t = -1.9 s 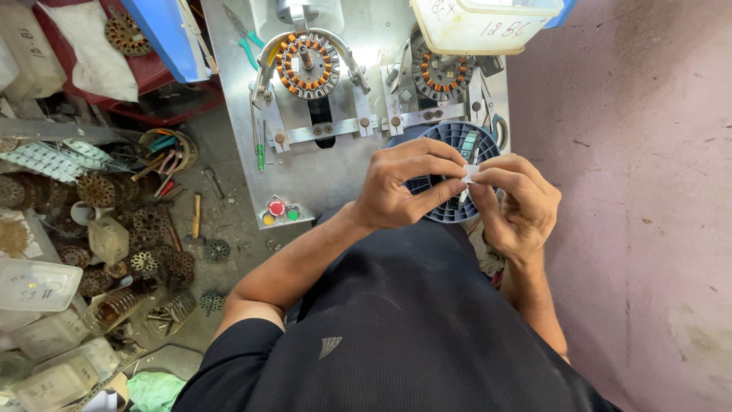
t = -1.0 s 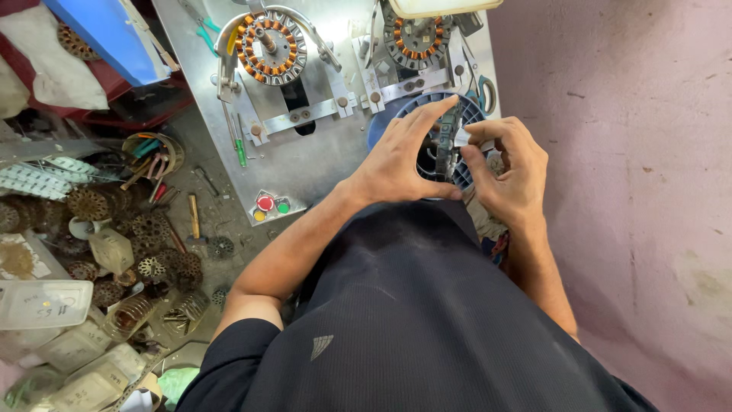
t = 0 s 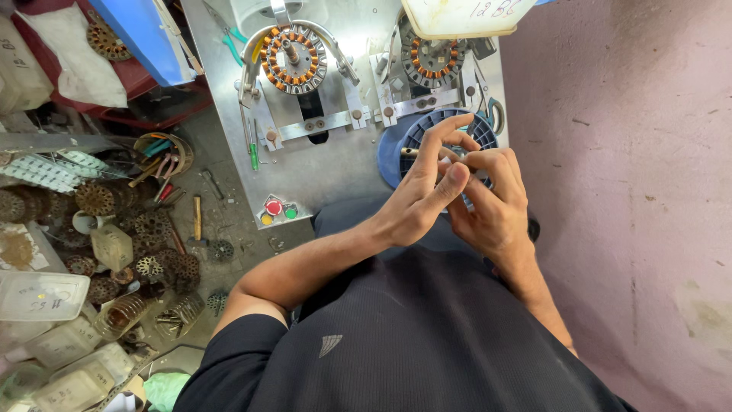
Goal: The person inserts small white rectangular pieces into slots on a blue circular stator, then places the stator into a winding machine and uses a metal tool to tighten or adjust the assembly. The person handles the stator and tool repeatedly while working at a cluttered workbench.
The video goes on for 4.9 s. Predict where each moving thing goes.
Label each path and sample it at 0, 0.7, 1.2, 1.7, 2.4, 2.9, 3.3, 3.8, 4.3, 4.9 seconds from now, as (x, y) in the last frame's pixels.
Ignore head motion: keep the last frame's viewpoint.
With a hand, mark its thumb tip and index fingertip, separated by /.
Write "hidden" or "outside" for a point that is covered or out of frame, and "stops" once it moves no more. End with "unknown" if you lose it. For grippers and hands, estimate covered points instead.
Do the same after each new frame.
small white insulation piece: (464, 168) (461, 172) (472, 172) (463, 175) (470, 165) (463, 175) (473, 149) (472, 157) (467, 162) (467, 163)
left hand: (458, 172)/(469, 117) (454, 173)/(456, 163) (463, 184)/(462, 174) (459, 178)/(460, 174) (464, 171)/(461, 164) (453, 179)/(457, 177) (465, 214)/(476, 114) (467, 206)/(471, 120) (447, 162)/(453, 152) (452, 160)/(457, 151)
right hand: (444, 178)/(444, 160) (464, 181)/(476, 167) (473, 169)/(482, 164) (466, 172)/(478, 168) (473, 173)/(480, 169) (464, 175)/(471, 163) (479, 155)/(484, 146) (478, 160)/(476, 152) (476, 162)/(479, 151) (499, 165)/(501, 145)

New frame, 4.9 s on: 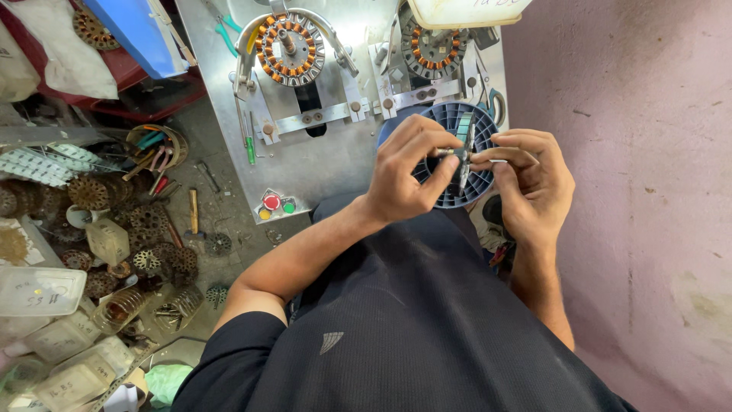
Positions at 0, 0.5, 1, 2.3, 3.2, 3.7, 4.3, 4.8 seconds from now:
metal stator with shaft: (463, 151) (463, 128) (463, 128) (463, 157) (467, 151) (466, 146) (457, 140) (457, 140)
small white insulation piece: (467, 158) (477, 170) (483, 166) (472, 155) (473, 153) (471, 148) hidden hidden
left hand: (452, 155)/(457, 146) (474, 170)/(470, 162) (478, 175)/(478, 159) (474, 194)/(476, 121) (454, 157)/(457, 146) (450, 153)/(452, 147) (367, 121)/(357, 109) (329, 101)/(306, 72)
right hand: (500, 160)/(502, 139) (482, 170)/(490, 167) (488, 173)/(495, 164) (482, 153)/(481, 145) (476, 155)/(481, 149) (474, 153)/(477, 144) outside outside

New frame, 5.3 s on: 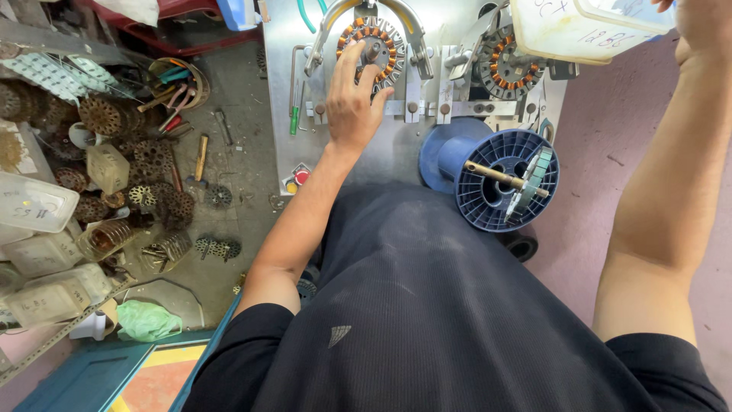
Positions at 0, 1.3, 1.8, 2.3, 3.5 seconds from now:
metal stator with shaft: (531, 185) (531, 185) (531, 185) (531, 185) (520, 200)
small white insulation piece: hidden (610, 173) (518, 223) (526, 235) (530, 199)
left hand: (390, 91)/(377, 75) (394, 69)/(376, 58) (513, 221)/(518, 217) (517, 236)/(525, 234) (508, 243)/(550, 178)
right hand: outside (630, 172)/(633, 177) (517, 224)/(532, 219) (525, 233)/(531, 233) (529, 206)/(536, 200)

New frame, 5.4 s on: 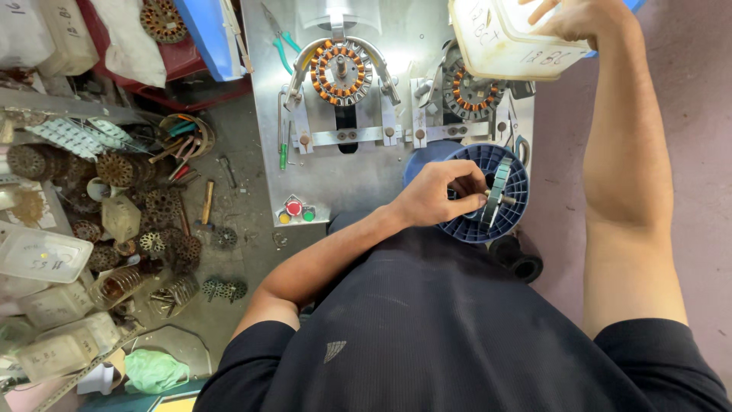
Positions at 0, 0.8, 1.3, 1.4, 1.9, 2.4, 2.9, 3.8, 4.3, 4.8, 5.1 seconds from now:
metal stator with shaft: (496, 192) (498, 191) (519, 212) (519, 212) (519, 212) (519, 212) (519, 212) (515, 199) (513, 200) (518, 197) (511, 200)
small white insulation piece: hidden hidden (519, 144) (508, 178) (506, 196) (504, 191) (497, 201) (509, 198) stops
left hand: (483, 201)/(481, 193) (483, 198)/(482, 190) (499, 179)/(505, 151) (505, 187)/(513, 165) (500, 201)/(508, 192) (494, 198)/(497, 190) (488, 204)/(489, 204) (496, 242)/(517, 163) (497, 244)/(521, 164) (495, 229)/(509, 168) (490, 203)/(494, 193)

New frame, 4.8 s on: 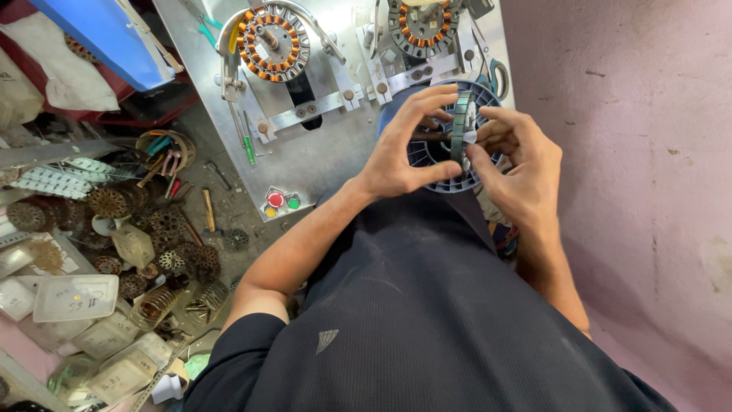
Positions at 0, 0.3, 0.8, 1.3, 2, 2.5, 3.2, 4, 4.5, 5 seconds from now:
metal stator with shaft: (461, 133) (460, 138) (458, 138) (456, 139) (481, 131) (405, 159) (351, 175) stops
blue plastic spool: (450, 135) (450, 135) (450, 135) (450, 135) (429, 132) (361, 152) (344, 164) (352, 172) stops
translucent plastic tub of white inserts: hidden hidden hidden hidden hidden hidden hidden outside (365, 161) (347, 326)
yellowed plastic lid marked 12 BC+: hidden hidden hidden hidden hidden hidden hidden outside (367, 165) (309, 191)
left hand: (457, 173)/(453, 102) (446, 147)/(447, 135) (445, 140)/(448, 133) (442, 146)/(439, 129) (399, 118)/(394, 106) (321, 145)/(319, 132) (304, 160)/(291, 144) (306, 159)/(292, 153) (308, 229)/(249, 155) (254, 372)/(219, 285)
right hand: (474, 145)/(482, 121) (475, 138)/(476, 131) (470, 137)/(471, 131) (444, 179)/(476, 123) (524, 149)/(507, 116) (438, 184)/(425, 139) (413, 130)/(413, 99) outside (476, 190)/(457, 104) (417, 195)/(377, 151)

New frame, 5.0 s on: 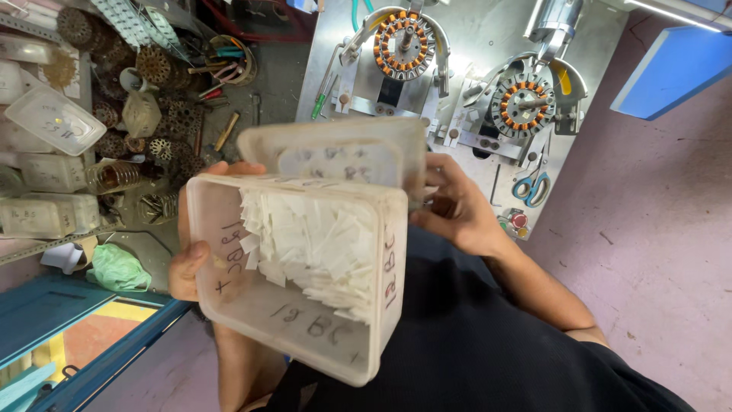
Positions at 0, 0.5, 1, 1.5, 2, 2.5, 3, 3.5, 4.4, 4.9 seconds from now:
metal stator with shaft: (374, 170) (374, 170) (374, 170) (374, 170) (374, 170) (397, 150) (392, 170) (387, 155) (373, 153) (373, 153)
blue plastic spool: (376, 169) (376, 169) (376, 169) (376, 169) (376, 169) (395, 143) (388, 156) (392, 144) (375, 148) (375, 148)
translucent plastic tub of white inserts: (300, 269) (319, 277) (308, 286) (348, 273) (325, 219) (205, 41) outside hidden hidden hidden
yellowed plastic lid marked 12 BC+: (337, 154) (316, 264) (308, 280) (348, 268) (322, 213) (175, 33) hidden hidden hidden hidden
left hand: (204, 247)/(223, 164) (178, 237)/(248, 178) (213, 252)/(246, 207) (269, 249)/(272, 203) (285, 263)/(249, 207) (163, 71)/(192, 71) outside (279, 123)/(276, 124) (372, 102)/(357, 92) (399, 84)/(389, 59)
right hand: (417, 219)/(414, 163) (376, 237)/(358, 228) (385, 235)/(355, 195) (422, 204)/(398, 184) (419, 221)/(404, 133) (403, 128)/(409, 105) (405, 140)/(410, 137) (392, 132)/(396, 128) (458, 145)/(454, 140) (429, 157)/(430, 154)

